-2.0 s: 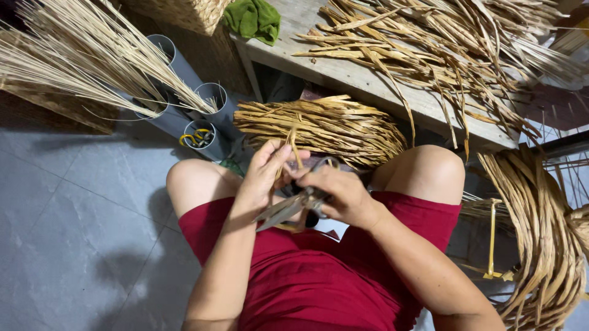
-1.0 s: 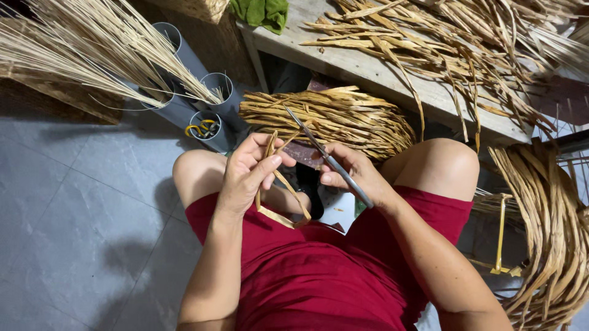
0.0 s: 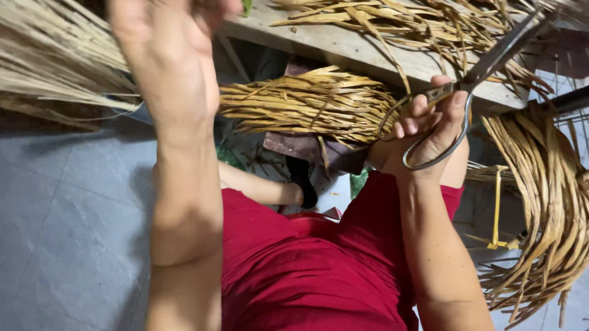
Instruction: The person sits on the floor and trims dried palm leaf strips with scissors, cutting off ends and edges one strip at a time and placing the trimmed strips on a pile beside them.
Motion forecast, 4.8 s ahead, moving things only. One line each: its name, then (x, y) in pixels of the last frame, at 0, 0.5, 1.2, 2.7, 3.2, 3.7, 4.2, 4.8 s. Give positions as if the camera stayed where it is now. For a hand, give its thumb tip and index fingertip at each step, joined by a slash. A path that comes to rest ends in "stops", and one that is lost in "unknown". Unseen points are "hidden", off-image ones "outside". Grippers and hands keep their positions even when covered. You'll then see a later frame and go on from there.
large metal scissors: (463, 86) (490, 88) (454, 76) (321, 122) (309, 133) (299, 151) (292, 153) (263, 206)
dried leaf strip with flared end: hidden hidden hidden (259, 168) (255, 188) (254, 181) (214, 202) (263, 167)
left hand: outside outside (282, 93)/(281, 109) (251, 131)/(259, 120) (254, 158)/(261, 147) (227, 156)/(240, 148) (144, 146)/(152, 139) (256, 134)/(271, 129)
right hand: (468, 99)/(438, 84) (493, 102)/(463, 84) (455, 91)/(426, 82) (313, 149)/(312, 123) (308, 163)/(303, 137) (293, 178)/(288, 150) (299, 164)/(290, 141) (280, 206)/(262, 190)

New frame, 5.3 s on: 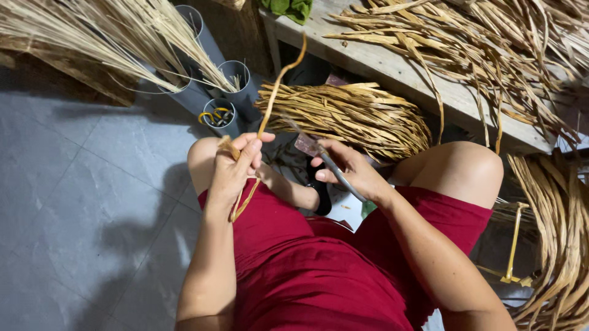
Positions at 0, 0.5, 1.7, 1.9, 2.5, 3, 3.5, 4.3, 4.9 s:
large metal scissors: (321, 154) (295, 156) (538, 120) (537, 121) (504, 106) (490, 105) (372, 116) (335, 152) (387, 128)
dried leaf strip with flared end: (236, 215) (210, 250) hidden hidden hidden hidden hidden hidden hidden
wide dried leaf strip: hidden hidden hidden hidden hidden (330, 113) (341, 126) (314, 157) (326, 185)
left hand: (258, 142)/(270, 140) (241, 178)/(252, 177) unknown
right hand: (317, 174)/(313, 146) (296, 174)/(291, 165) (535, 135)/(511, 113) (537, 136)/(509, 116) (516, 121)/(481, 104) (481, 112)/(463, 102) (349, 140)/(356, 122) (329, 166)/(328, 148) (354, 147)/(369, 121)

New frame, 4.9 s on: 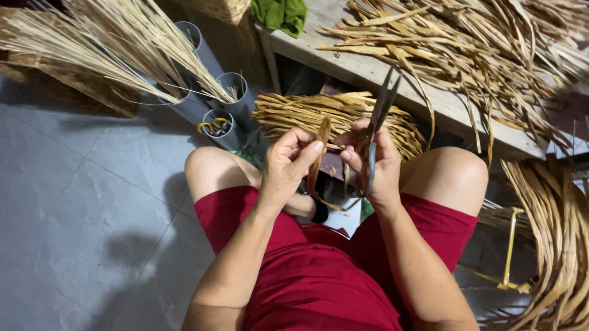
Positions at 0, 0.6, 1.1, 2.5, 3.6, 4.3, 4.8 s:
large metal scissors: (373, 134) (383, 129) (380, 128) (325, 153) (308, 165) (314, 186) (272, 219)
wide dried leaf strip: (314, 191) (323, 202) (325, 213) (312, 203) (297, 181) (278, 189) (269, 189)
left hand: (319, 146)/(319, 146) (337, 165)/(333, 154) (333, 164)/(334, 165) (301, 145)/(299, 141) (267, 141)/(268, 141) (267, 151)/(279, 154) (269, 124)/(282, 115)
right hand: (341, 153)/(355, 127) (347, 150)/(363, 126) (349, 153)/(358, 129) (307, 182)/(324, 142) (296, 187)/(300, 159) (300, 189)/(303, 174) (282, 222)/(268, 209)

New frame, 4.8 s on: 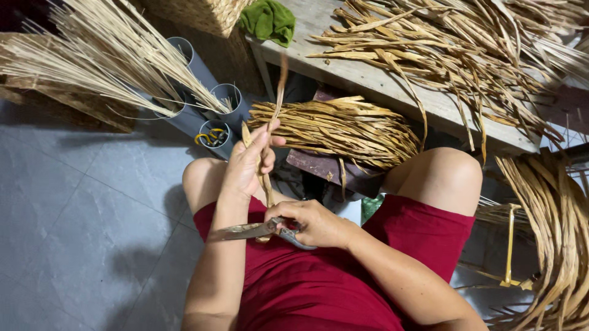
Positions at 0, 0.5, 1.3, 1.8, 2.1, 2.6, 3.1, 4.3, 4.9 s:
large metal scissors: (272, 227) (312, 162) (312, 151) (435, 139) (478, 139) (475, 132) (451, 127) (370, 134) (327, 153)
wide dried leaf strip: (268, 198) (238, 225) (193, 235) (275, 35) hidden hidden hidden hidden hidden
long pale dried leaf strip: hidden hidden hidden hidden hidden hidden (315, 124) (315, 118) (308, 143)
left hand: (264, 134)/(277, 124) (236, 150)/(245, 139) (205, 171)/(206, 158) (227, 29)/(261, 24) unknown
right hand: (282, 230)/(267, 218) (301, 184)/(301, 157) (305, 168)/(304, 162) (427, 139)/(412, 129) (472, 143)/(453, 130) (470, 139)/(447, 129) (444, 133)/(427, 126) (347, 149)/(359, 128) (323, 167)/(327, 146)

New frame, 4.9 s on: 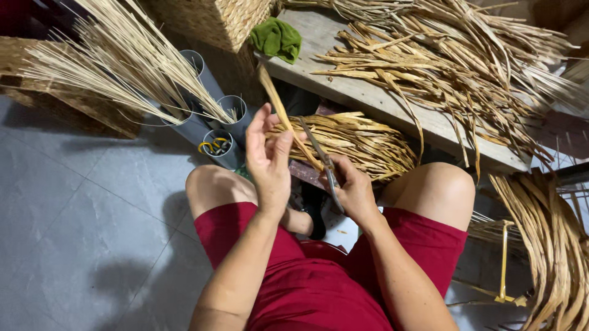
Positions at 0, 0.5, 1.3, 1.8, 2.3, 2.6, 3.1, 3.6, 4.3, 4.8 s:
large metal scissors: (327, 165) (339, 158) (332, 164) (332, 165) (328, 167) (324, 170) (344, 152) (288, 217) (315, 189) (280, 184)
long pale dried leaf strip: (308, 154) (297, 169) (316, 179) (319, 180) (315, 185) (307, 180) (205, 170) (280, 246) (271, 224) (238, 270)
left hand: (286, 135)/(272, 111) (273, 134)/(280, 121) (315, 157)/(316, 152) (318, 156)/(317, 157) (312, 157)/(312, 159) (289, 149)/(292, 146) (75, 172)/(88, 156) (306, 162)/(318, 164) (246, 137)/(254, 127) (230, 175)/(238, 164)
right hand: (322, 179)/(326, 159) (323, 178)/(336, 149) (318, 191)/(337, 152) (316, 191)/(336, 157) (313, 188)/(328, 158) (309, 194)/(322, 162) (345, 172)/(352, 147) (296, 218)/(291, 199) (305, 203)/(307, 176) (279, 204)/(271, 187)

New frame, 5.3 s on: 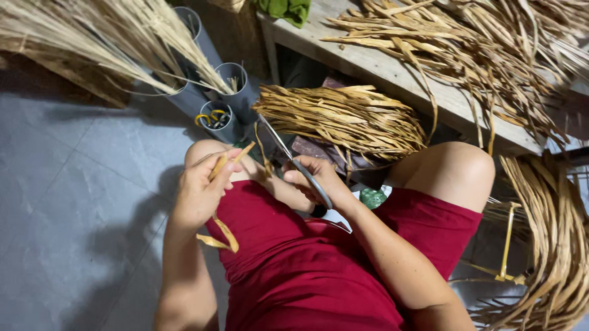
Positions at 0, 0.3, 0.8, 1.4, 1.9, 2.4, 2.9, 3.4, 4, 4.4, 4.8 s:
large metal scissors: (294, 161) (370, 130) (533, 159) (531, 152) (510, 140) (455, 130) (440, 130) (396, 130) (386, 127) (359, 143) (353, 148)
long pale dried leaf strip: (228, 241) (242, 195) hidden hidden hidden hidden hidden hidden hidden hidden hidden
long narrow dried leaf strip: hidden hidden hidden hidden (363, 91) (417, 131) (380, 156) (314, 133) (309, 201) (324, 200) (318, 177)
left hand: (232, 161)/(236, 149) (226, 112)/(228, 96) unknown
right hand: (288, 175)/(285, 171) (358, 141)/(352, 132) (520, 167)/(501, 146) (524, 162)/(501, 140) (499, 145)/(481, 131) (427, 131)/(439, 119) (407, 142)/(418, 125) (379, 148)/(383, 129) (371, 148)/(392, 126) (346, 173)/(359, 132) (342, 181)/(352, 134)

